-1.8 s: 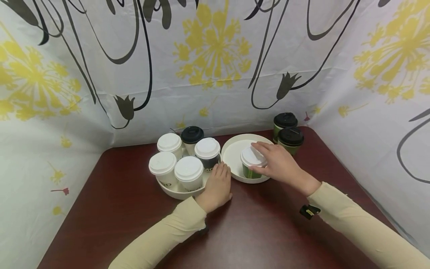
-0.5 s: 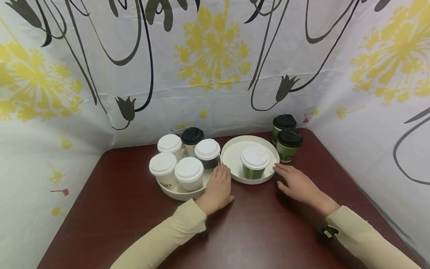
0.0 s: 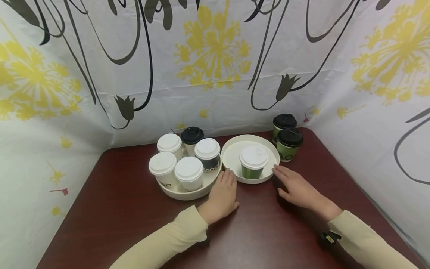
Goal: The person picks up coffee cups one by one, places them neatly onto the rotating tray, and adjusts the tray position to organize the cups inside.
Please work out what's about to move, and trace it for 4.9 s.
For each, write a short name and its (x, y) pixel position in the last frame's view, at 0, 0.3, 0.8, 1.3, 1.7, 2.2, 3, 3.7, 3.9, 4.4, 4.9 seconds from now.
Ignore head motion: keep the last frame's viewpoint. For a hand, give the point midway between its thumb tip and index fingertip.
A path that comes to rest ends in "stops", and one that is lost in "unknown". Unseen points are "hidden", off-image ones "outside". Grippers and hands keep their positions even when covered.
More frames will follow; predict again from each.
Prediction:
green paper cup with white lid: (253, 163) (249, 163) (242, 161) (240, 160) (236, 158) (233, 156) (232, 151) (231, 147) stops
right hand: (280, 179) (277, 183) (269, 188) (268, 189) (273, 185) (275, 184) (266, 192) (275, 185) (276, 185) (274, 187) (280, 166)

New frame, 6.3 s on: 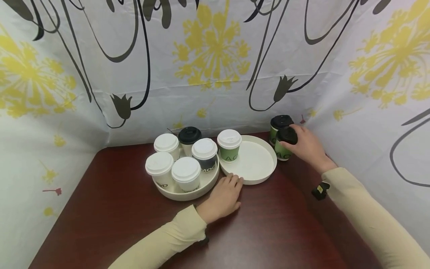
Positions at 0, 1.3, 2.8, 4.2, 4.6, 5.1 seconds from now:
small green paper cup with black lid: (286, 143) (261, 148) (245, 161) stops
right hand: (289, 135) (264, 139) (246, 154) (247, 155) (266, 160) (276, 167)

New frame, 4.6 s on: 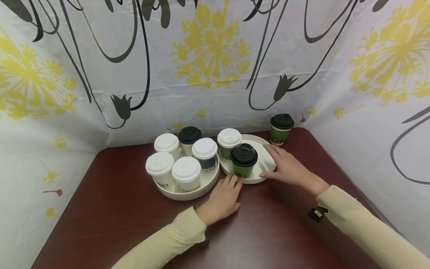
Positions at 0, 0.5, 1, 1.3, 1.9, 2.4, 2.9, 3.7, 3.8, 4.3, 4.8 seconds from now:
green paper cup with white lid: (229, 143) (229, 143) (230, 141) (231, 138) (234, 136) (235, 134) stops
small green paper cup with black lid: (244, 161) (244, 161) (241, 160) (238, 159) (235, 157) (233, 155) stops
right hand: (266, 160) (277, 166) (278, 171) (277, 175) (275, 180) (277, 177) (277, 175) (282, 145) (283, 140) (288, 123) (288, 115)

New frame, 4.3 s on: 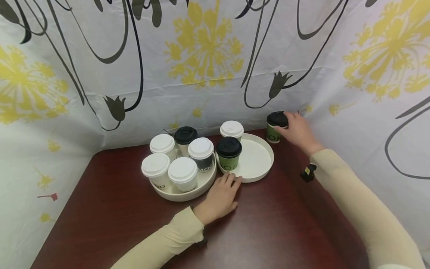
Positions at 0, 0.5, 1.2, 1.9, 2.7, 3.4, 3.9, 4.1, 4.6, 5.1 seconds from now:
large green paper cup with black lid: (275, 127) (276, 126) (275, 126) (275, 127) (277, 125) (274, 119) (264, 127) (262, 134) (257, 147) (255, 155)
right hand: (284, 121) (284, 113) (282, 115) (281, 116) (283, 113) (280, 108) (270, 119) (267, 125) (262, 141) (260, 148)

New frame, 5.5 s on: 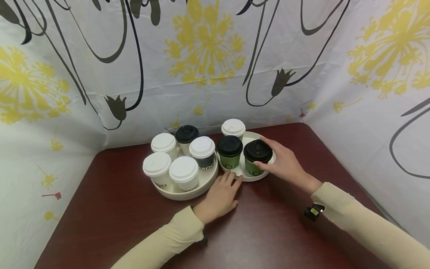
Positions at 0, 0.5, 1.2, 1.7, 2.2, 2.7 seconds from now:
right hand: (262, 150) (261, 152) (262, 152) (271, 162) unknown

